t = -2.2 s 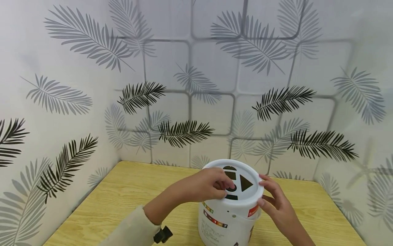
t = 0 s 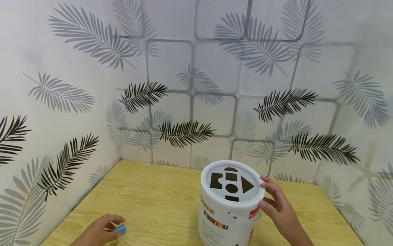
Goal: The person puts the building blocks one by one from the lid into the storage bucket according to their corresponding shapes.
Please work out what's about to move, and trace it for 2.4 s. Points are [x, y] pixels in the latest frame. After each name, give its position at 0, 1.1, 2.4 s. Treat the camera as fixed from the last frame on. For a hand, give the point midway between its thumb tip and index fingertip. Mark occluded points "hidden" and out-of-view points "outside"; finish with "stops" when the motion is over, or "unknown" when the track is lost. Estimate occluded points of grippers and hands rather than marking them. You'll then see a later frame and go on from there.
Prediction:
light blue block: [120, 230] [139, 213] [229, 189]
left hand: [130, 217] [148, 202] [228, 183]

